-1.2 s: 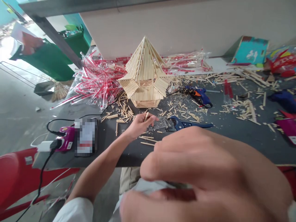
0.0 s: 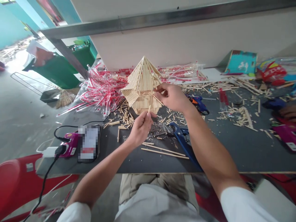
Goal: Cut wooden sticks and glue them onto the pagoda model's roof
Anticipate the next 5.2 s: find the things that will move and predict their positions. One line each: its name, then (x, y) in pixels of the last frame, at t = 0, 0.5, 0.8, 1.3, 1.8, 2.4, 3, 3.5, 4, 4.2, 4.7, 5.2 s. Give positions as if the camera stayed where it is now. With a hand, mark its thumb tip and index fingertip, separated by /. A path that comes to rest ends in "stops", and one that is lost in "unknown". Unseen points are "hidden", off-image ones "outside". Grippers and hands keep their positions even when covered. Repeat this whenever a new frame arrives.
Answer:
blue hot glue gun: (199, 103) (199, 103) (199, 103) (199, 103) (199, 103) (199, 103) (199, 103) (199, 103) (199, 103) (199, 103) (205, 85) (210, 71)
left hand: (152, 113)/(156, 117) (154, 102)/(154, 104) (153, 99)/(154, 103) (154, 96)/(154, 103) (154, 97)/(154, 103) (153, 93)/(159, 96) (154, 95)/(159, 99) (148, 101)/(148, 108) (143, 98)/(144, 105) (142, 98)/(143, 105) (141, 104)/(140, 110) (141, 103)/(140, 110)
right hand: (153, 94)/(154, 92) (156, 94)/(155, 98) (159, 86)/(158, 85) (155, 85)/(157, 84) (150, 83)/(155, 84) (150, 83)/(154, 84) (151, 86)/(155, 84) (148, 78)/(153, 86) (147, 78)/(152, 87) (152, 79)/(155, 84) unknown

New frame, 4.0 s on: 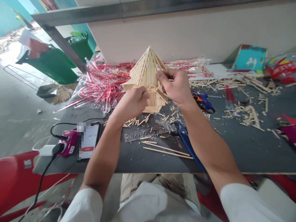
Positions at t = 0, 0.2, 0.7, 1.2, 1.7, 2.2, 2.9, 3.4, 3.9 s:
blue hot glue gun: (203, 101) (203, 101) (213, 82) (223, 65) (201, 55) (196, 56) (194, 60) (199, 56) (195, 59)
left hand: (147, 94)/(148, 102) (146, 94)/(146, 102) (145, 100)/(143, 108) stops

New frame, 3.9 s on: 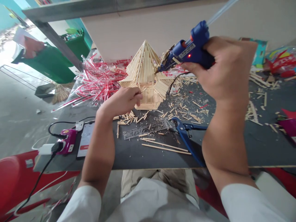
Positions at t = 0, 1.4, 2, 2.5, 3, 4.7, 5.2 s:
blue hot glue gun: (190, 51) (188, 52) (188, 54) (187, 55) (188, 54) hidden (209, 99)
short wooden stick: (144, 89) (143, 89) (143, 89) (143, 89) (143, 89) hidden (156, 80)
left hand: (141, 97)/(140, 104) (141, 97)/(139, 104) (141, 97)/(139, 105) (141, 97)/(139, 104) (141, 97)/(139, 105) (155, 92)/(155, 99) (160, 85)/(159, 96)
right hand: (184, 63)/(189, 55) (179, 68)/(186, 52) stops

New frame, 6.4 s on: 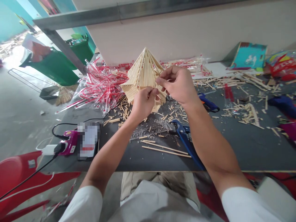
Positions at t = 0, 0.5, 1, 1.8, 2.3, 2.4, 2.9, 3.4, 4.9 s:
short wooden stick: (155, 85) (156, 85) (155, 86) (155, 85) (156, 87) (156, 87) (155, 85) (158, 96) (153, 119)
left hand: (156, 90)/(158, 98) (156, 88)/(160, 95) (156, 88)/(160, 93) (157, 89)/(159, 93) (156, 86)/(159, 91) (156, 86)/(159, 91) (156, 86)/(157, 91) (159, 98)/(159, 105) (155, 121)/(156, 118)
right hand: (152, 78)/(157, 77) (153, 78)/(159, 79) (152, 78)/(157, 79) (155, 80)/(157, 79) (155, 79)/(157, 80) (155, 79)/(157, 80) (154, 79)/(157, 79) (170, 69)/(172, 69) (183, 140)/(183, 138)

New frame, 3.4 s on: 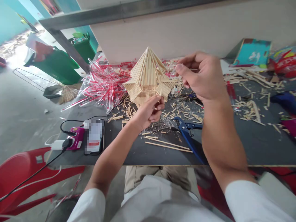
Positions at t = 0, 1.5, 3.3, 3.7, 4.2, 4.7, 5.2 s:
wooden stick pagoda model: (148, 78) (148, 78) (148, 78) (148, 78) (148, 78) (148, 78) (142, 74)
blue-handled cutters: (185, 129) (180, 132) (168, 129) (168, 127) (181, 128) (183, 130) (183, 130)
short wooden stick: (161, 93) (155, 116) (152, 117) (150, 115) (149, 114) (147, 116) (137, 115)
left hand: (162, 96)/(162, 102) (158, 117)/(159, 115) (156, 121)/(153, 114) (155, 122)/(152, 114) (152, 122)/(152, 123) (146, 116)/(144, 119) (141, 111)/(140, 114)
right hand: (173, 67)/(175, 67) (185, 136)/(185, 134) (169, 132)/(176, 139) (172, 131)/(180, 141) (183, 133)/(193, 131) (160, 106)/(162, 104) (157, 87)/(163, 92)

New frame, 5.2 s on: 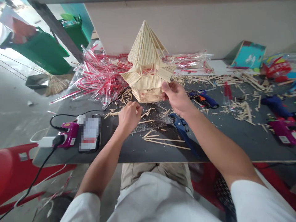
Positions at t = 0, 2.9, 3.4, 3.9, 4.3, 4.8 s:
wooden stick pagoda model: (147, 66) (153, 65) (153, 73) (152, 78) (152, 77) (152, 76)
right hand: (163, 82)/(167, 88) (161, 86)/(167, 88) (168, 107)/(176, 108) (174, 106)/(177, 103) (171, 98)/(175, 97) (164, 101)/(163, 93)

